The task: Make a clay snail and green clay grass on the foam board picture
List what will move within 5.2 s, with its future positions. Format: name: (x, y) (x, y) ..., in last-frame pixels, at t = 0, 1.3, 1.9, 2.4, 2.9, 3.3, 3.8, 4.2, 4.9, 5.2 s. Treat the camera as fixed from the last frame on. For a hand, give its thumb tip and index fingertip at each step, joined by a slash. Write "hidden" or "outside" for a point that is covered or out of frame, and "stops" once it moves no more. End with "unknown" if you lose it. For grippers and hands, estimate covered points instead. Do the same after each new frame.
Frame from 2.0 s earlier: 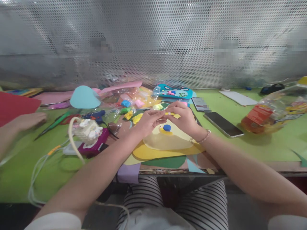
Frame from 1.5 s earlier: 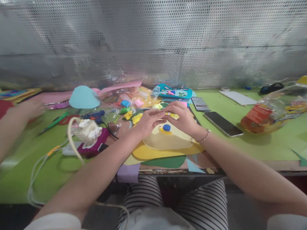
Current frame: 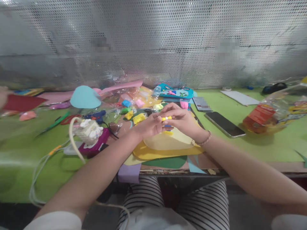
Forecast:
left hand: (161, 117)/(172, 117) (161, 117)/(171, 115) (161, 112)/(171, 115) (163, 107)/(171, 114) (163, 112)/(170, 115) (163, 113)/(171, 116) (163, 114)/(171, 116) (162, 114)/(167, 116) (161, 111)/(167, 113) (160, 113)/(167, 114)
right hand: (162, 123)/(161, 118) (162, 121)/(160, 118) (165, 117)/(162, 114) (167, 113)/(164, 113) (166, 116)/(163, 116) (165, 117)/(163, 117) (165, 117)/(163, 117) (166, 120)/(161, 117) (166, 117)/(163, 113) (166, 116)/(164, 111)

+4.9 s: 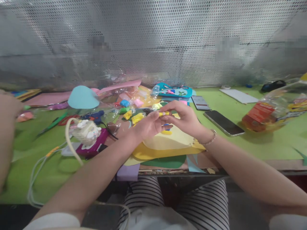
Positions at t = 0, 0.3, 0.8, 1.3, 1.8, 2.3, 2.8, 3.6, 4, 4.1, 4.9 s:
small yellow clay piece: (163, 114) (161, 115) (164, 111) (165, 112) (163, 117) (163, 117) (159, 123) (160, 127) stops
left hand: (159, 111)/(165, 113) (158, 113)/(165, 113) (156, 103)/(164, 113) (166, 131)/(161, 123) (167, 137)/(163, 125) (167, 137)/(163, 125) (166, 132)/(162, 124) (158, 130)/(159, 127) stops
right hand: (164, 117)/(162, 112) (164, 116)/(162, 111) (165, 112)/(163, 110) (167, 112)/(166, 112) (165, 118)/(164, 118) (166, 118)/(166, 118) (164, 122)/(161, 122) (164, 126)/(160, 127) (164, 128)/(158, 130) (164, 128)/(158, 130) (165, 125)/(160, 128)

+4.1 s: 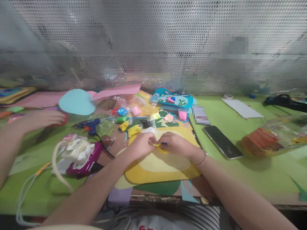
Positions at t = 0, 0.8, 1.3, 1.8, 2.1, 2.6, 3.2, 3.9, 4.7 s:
small yellow clay piece: (156, 145) (157, 144) (157, 139) (157, 139) (157, 140) (157, 140) (157, 138) stops
left hand: (154, 147)/(156, 144) (153, 145)/(156, 143) (153, 140)/(156, 139) (151, 140)/(155, 140) (151, 140)/(155, 140) (152, 140)/(156, 140) (153, 140)/(156, 139) (156, 140)/(157, 138) (159, 139)/(159, 130)
right hand: (161, 146)/(155, 147) (162, 142)/(157, 145) (163, 138)/(158, 139) (164, 138)/(157, 140) (163, 139)/(157, 142) (163, 139)/(158, 143) (163, 139)/(158, 140) (163, 139)/(160, 138) (160, 143)/(157, 137)

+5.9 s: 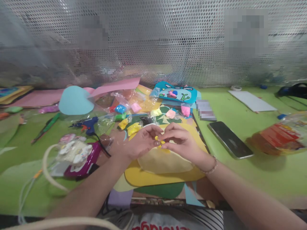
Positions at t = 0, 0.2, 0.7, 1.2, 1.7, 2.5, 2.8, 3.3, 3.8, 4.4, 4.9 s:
small yellow clay piece: (157, 138) (157, 138) (158, 135) (160, 136) (159, 142) (159, 145) stops
left hand: (162, 145)/(161, 132) (161, 145)/(160, 133) (161, 138)/(158, 131) (161, 136)/(157, 132) (159, 146)/(158, 142) (156, 149)/(156, 146) stops
right hand: (161, 146)/(158, 142) (161, 145)/(158, 142) (164, 139)/(159, 136) (164, 135)/(161, 135) (165, 142)/(159, 143) (163, 144)/(157, 145) (163, 145)/(158, 147) (164, 146)/(159, 148) (164, 146)/(161, 151) (164, 146)/(160, 149) (163, 146)/(162, 151)

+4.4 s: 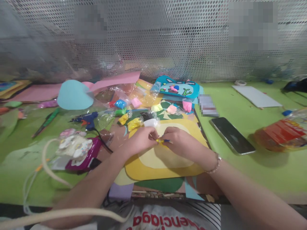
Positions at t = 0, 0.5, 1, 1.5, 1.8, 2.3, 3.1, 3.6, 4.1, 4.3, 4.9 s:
left hand: (155, 143)/(157, 140) (156, 142)/(157, 140) (158, 146)/(163, 136) (159, 145)/(162, 140) (159, 146)/(163, 140) (160, 145)/(161, 140) (161, 147)/(162, 136) (162, 148)/(162, 138) (165, 147)/(160, 140) stops
right hand: (165, 142)/(160, 144) (163, 142)/(162, 146) (165, 141)/(164, 142) (166, 147)/(171, 150) (165, 148)/(172, 154) (165, 147)/(172, 153) (160, 144)/(160, 145) (159, 145)/(157, 146) (163, 138)/(159, 141) stops

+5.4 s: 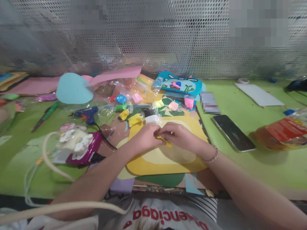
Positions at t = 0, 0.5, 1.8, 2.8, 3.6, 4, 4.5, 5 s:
left hand: (165, 142)/(159, 138) (161, 143)/(164, 133) (158, 140)/(158, 137) (159, 140)/(157, 136) (159, 144)/(164, 135) (163, 143)/(165, 138) (162, 142)/(164, 134) (165, 142)/(162, 137)
right hand: (162, 135)/(157, 136) (162, 140)/(156, 140) (169, 139)/(158, 140) (169, 137)/(160, 138) (165, 144)/(170, 146) (168, 146)/(173, 151) (170, 146)/(173, 151) (170, 144)/(175, 149)

